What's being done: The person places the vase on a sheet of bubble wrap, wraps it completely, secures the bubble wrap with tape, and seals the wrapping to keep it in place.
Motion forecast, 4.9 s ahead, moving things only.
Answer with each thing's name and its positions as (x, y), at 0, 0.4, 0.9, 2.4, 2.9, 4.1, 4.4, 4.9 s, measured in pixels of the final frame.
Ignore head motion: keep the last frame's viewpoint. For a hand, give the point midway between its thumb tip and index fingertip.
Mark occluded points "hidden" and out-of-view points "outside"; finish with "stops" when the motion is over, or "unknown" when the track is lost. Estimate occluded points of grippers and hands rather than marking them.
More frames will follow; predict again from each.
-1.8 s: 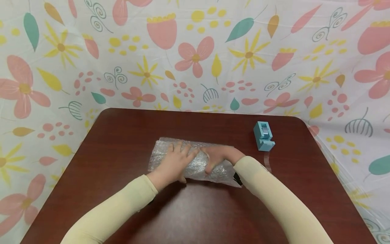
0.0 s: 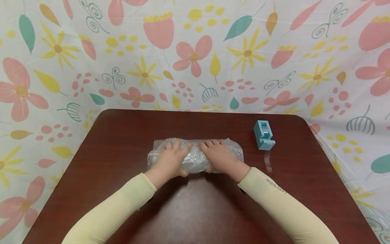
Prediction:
left hand: (196, 159) (195, 156) (194, 153) (199, 157) (197, 155) stops

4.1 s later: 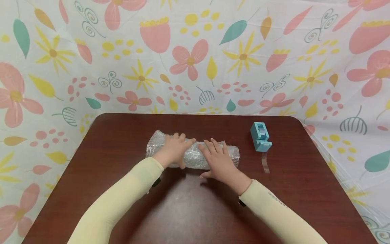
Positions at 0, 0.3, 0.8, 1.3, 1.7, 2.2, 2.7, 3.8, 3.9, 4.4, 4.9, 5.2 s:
vase rolled in bubble wrap: (192, 153) (192, 155) (193, 154) (193, 153) (193, 151) (190, 148) (191, 147) (192, 144) (192, 144) (192, 142) (193, 142) (193, 146)
left hand: (197, 153) (197, 155) (197, 155) (197, 151) (200, 151) (201, 158) (200, 156) (200, 149) (200, 148) (200, 145) (202, 142) (202, 145)
right hand: (206, 161) (203, 158) (206, 156) (206, 153) (206, 150) (205, 147) (204, 146) (205, 140) (205, 140) (207, 148) (210, 151) (209, 151)

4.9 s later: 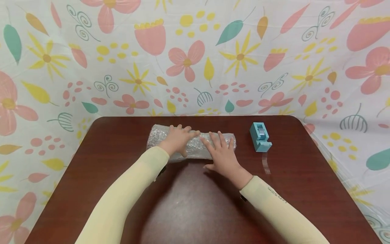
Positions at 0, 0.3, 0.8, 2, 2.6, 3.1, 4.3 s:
vase rolled in bubble wrap: (191, 144) (191, 148) (193, 160) (191, 155) stops
left hand: (200, 144) (200, 147) (201, 158) (196, 156) (196, 152) stops
right hand: (209, 153) (208, 153) (207, 163) (208, 155) (208, 152) (207, 150) (206, 158)

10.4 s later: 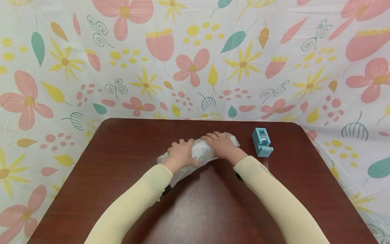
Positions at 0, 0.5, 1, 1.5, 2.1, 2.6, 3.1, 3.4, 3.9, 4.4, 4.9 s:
left hand: (203, 151) (202, 154) (204, 165) (221, 174) stops
right hand: (213, 147) (210, 146) (208, 142) (207, 143) (205, 141) (212, 134) (227, 134) (236, 134) (254, 138) (275, 141) (282, 149)

